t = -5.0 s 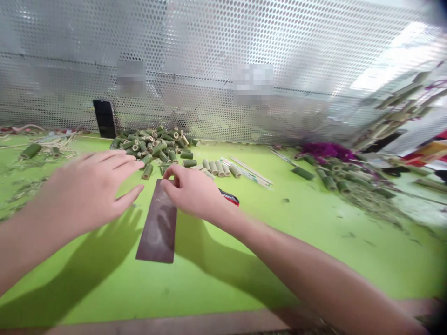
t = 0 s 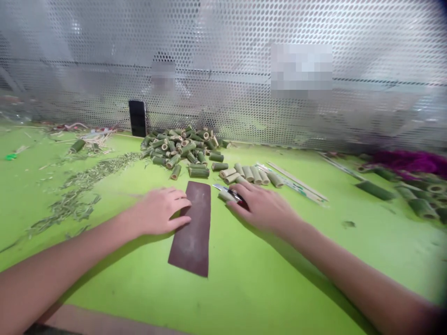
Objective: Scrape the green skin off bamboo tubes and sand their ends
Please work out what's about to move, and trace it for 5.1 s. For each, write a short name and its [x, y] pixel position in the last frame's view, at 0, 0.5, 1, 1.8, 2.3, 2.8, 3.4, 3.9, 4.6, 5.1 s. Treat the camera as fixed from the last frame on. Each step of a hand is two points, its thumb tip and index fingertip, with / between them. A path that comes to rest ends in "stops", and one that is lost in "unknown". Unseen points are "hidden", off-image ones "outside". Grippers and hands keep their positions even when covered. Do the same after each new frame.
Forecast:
dark brown sandpaper strip: [194, 228] [182, 228] [185, 226] [184, 229] stops
pale scraped bamboo tube: [227, 197] [198, 204] [200, 208] [194, 220] [193, 222] [190, 229] [186, 241] [185, 238] [188, 222] [183, 244]
left hand: [190, 218]/[190, 206] [192, 237]/[186, 206] [193, 238]/[187, 208] [184, 249]/[191, 199] unknown
right hand: [226, 199]/[228, 195] [198, 207]/[192, 198] [194, 219]/[189, 201] [190, 228]/[191, 217] [188, 231]/[189, 222] [188, 238]/[185, 227] [188, 239]/[181, 226] [186, 238]/[181, 231] [185, 240]/[179, 234] [185, 248]/[180, 243]

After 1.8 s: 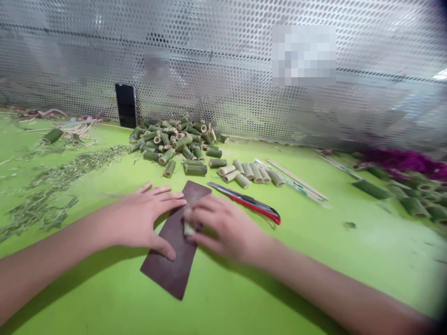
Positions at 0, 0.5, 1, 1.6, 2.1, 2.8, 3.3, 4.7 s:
pale scraped bamboo tube: [189, 225] [189, 229] [185, 238] [180, 253] [180, 250] [183, 230] [178, 258] [188, 222]
right hand: [184, 235]/[185, 221] [182, 239]/[183, 227] [182, 248]/[178, 233] [182, 250]/[174, 233] [180, 247]/[174, 239] [179, 250]/[172, 243] [178, 260]/[173, 253] [178, 245]/[174, 233]

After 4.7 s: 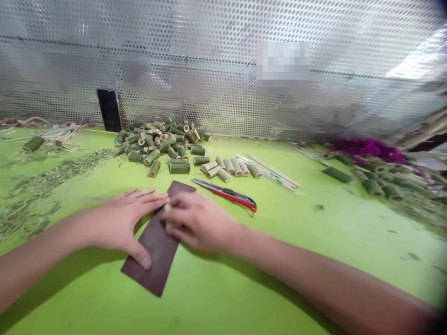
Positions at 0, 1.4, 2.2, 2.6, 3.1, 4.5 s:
pale scraped bamboo tube: [170, 216] [166, 231] [161, 250] [170, 218] [162, 227] [161, 252]
right hand: [163, 239]/[159, 228] [164, 238]/[166, 232] [162, 253]/[162, 239] [164, 234]/[159, 227] [165, 232]/[161, 226] [163, 247]/[164, 240]

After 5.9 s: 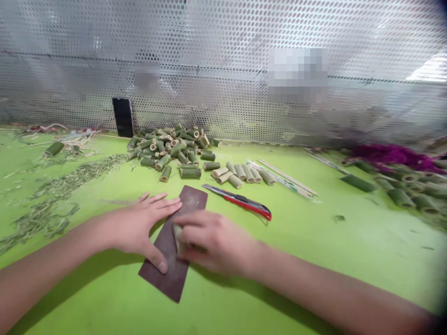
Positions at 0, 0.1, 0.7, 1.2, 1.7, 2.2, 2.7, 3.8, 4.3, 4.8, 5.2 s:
pale scraped bamboo tube: [180, 237] [178, 237] [180, 222] [172, 252] [191, 217] [186, 216] [184, 221] [174, 258] [191, 208] [183, 237] [172, 254]
right hand: [181, 245]/[189, 241] [176, 248]/[185, 242] [174, 252]/[173, 242] [177, 262]/[176, 255] [191, 230]/[192, 226] [184, 234]/[176, 230] [179, 241]/[173, 236] [181, 256]/[181, 250] [186, 231]/[187, 231] [183, 238]/[183, 236] [178, 255]/[179, 253]

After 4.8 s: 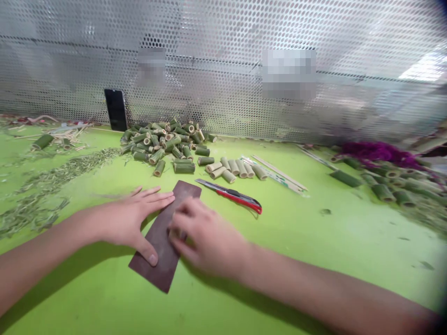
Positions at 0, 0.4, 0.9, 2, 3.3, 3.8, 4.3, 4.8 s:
pale scraped bamboo tube: [175, 229] [163, 246] [180, 209] [180, 213] [184, 211] [166, 246] [183, 208] [172, 227]
right hand: [174, 230]/[175, 229] [169, 247]/[171, 244] [174, 231]/[177, 225] [173, 234]/[176, 229] [172, 233]/[169, 224] [171, 245]/[166, 239] [175, 230]/[176, 228] [169, 235]/[167, 226]

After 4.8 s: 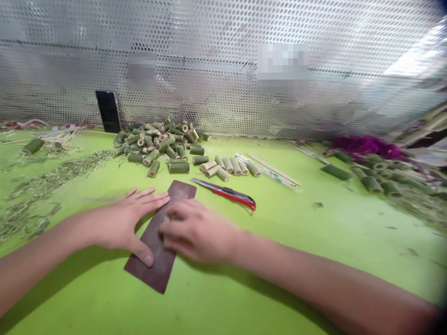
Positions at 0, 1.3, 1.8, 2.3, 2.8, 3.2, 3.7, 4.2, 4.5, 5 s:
dark brown sandpaper strip: [162, 236] [161, 236] [163, 236] [162, 237] [162, 237] [161, 237] [159, 244] [163, 241] [160, 242] [153, 256]
pale scraped bamboo tube: [168, 228] [165, 232] [177, 212] [161, 240] [161, 236] [156, 242] [165, 233] [175, 217] [176, 211] [161, 237]
left hand: [154, 263]/[167, 196] [152, 263]/[165, 196] [154, 263]/[165, 196] [155, 264]/[167, 197] [154, 262]/[167, 197] [152, 264]/[166, 197] [150, 269]/[169, 201] [153, 268]/[168, 197] [149, 275]/[165, 199] [139, 293]/[161, 201]
right hand: [165, 237]/[163, 228] [164, 247]/[159, 236] [167, 230]/[165, 222] [165, 245]/[162, 239] [162, 247]/[156, 236] [159, 249]/[154, 237] [167, 241]/[170, 235] [168, 237]/[166, 232] [169, 233]/[167, 230] [166, 248]/[165, 239]

